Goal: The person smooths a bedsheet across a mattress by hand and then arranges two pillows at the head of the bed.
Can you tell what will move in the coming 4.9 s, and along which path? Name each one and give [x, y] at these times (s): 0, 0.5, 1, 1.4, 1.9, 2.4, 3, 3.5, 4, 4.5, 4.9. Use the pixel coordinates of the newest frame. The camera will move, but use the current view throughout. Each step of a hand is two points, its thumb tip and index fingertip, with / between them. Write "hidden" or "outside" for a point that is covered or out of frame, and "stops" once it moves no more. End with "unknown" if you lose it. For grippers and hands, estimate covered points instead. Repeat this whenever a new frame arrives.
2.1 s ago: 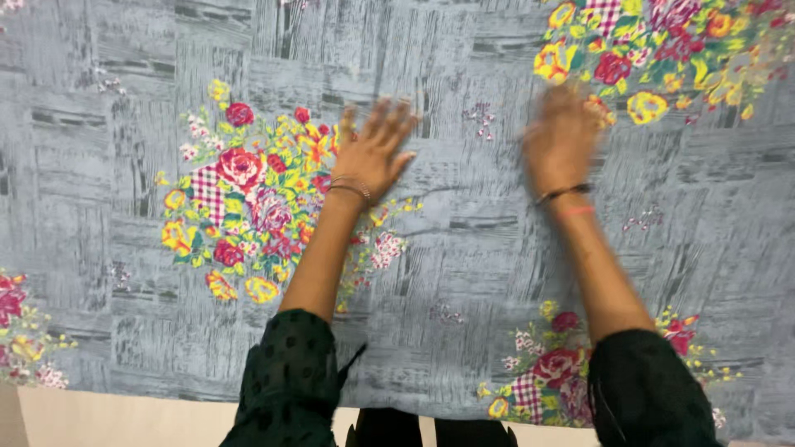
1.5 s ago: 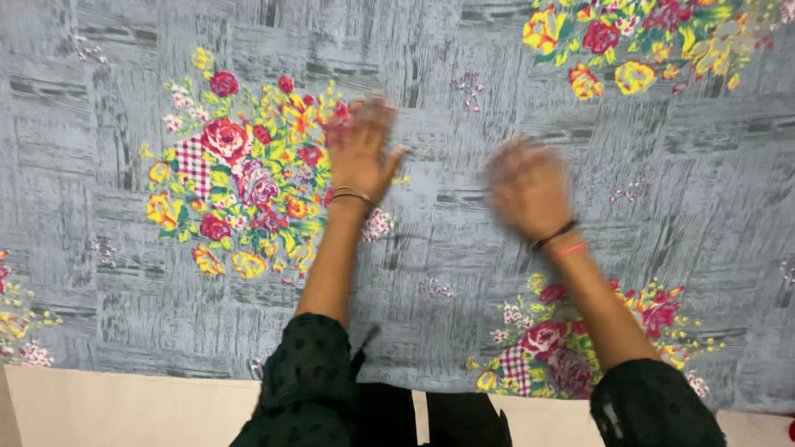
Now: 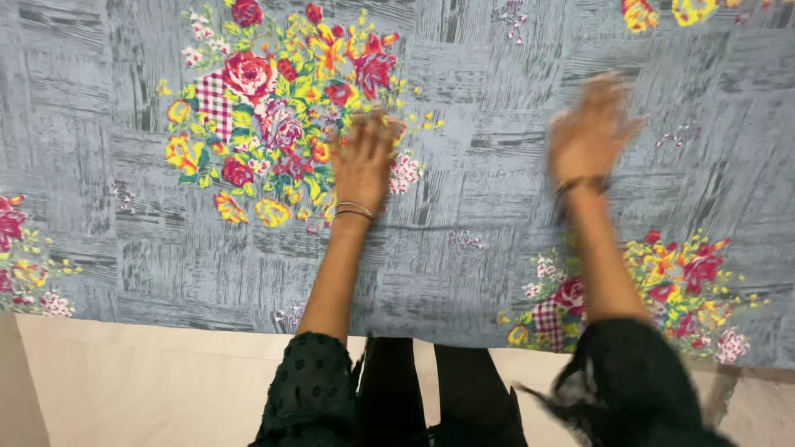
grey floral bedsheet: [404, 168] [395, 200] [397, 229] [397, 243] [384, 236] [362, 235] [320, 228] [321, 170] [280, 135] [237, 86] [228, 39]
left hand: [389, 150]/[382, 114] [410, 260]/[412, 221] [400, 316]/[403, 281] [366, 323]/[356, 296] [367, 328]/[368, 333] [328, 324]/[334, 331] [332, 313]/[330, 289] [310, 206]/[304, 165] [323, 140]/[326, 97] [211, 24]/outside outside
right hand: [546, 125]/[574, 87] [566, 213]/[595, 192] [461, 343]/[464, 323] [427, 336]/[432, 308] [477, 341]/[473, 345] [495, 343]/[516, 346] [393, 280]/[408, 255] [362, 259]/[364, 240] [256, 226]/[239, 204] [299, 54]/[310, 18] outside

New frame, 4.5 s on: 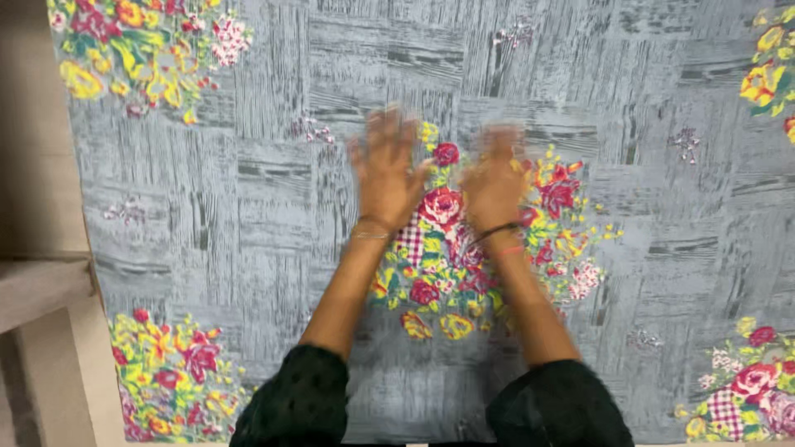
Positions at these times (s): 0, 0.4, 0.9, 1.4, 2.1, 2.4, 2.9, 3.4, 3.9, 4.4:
grey floral bedsheet: [435, 211] [419, 167] [419, 100] [423, 31] outside outside outside outside [395, 32] [388, 98]
left hand: [426, 165]/[408, 119] [391, 17]/outside outside outside outside outside outside outside [344, 91]/[307, 54] [339, 89]/[301, 50]
right hand: [481, 174]/[498, 146] [595, 84]/[631, 64] [512, 27]/outside outside outside outside outside outside outside [361, 23]/outside

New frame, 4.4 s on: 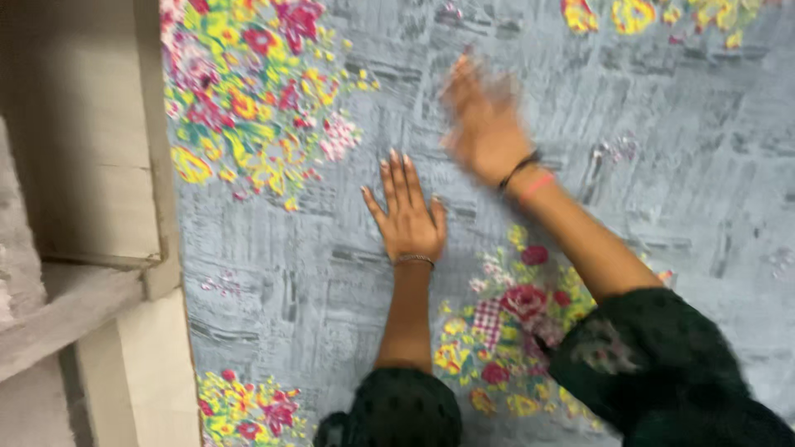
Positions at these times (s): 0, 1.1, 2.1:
grey floral bedsheet: [484, 211] [480, 336] [484, 359]
left hand: [435, 197]/[403, 159] [433, 258]/[451, 228] [480, 384]/[495, 354]
right hand: [462, 131]/[468, 76] [497, 300]/[497, 271] outside/[454, 446]

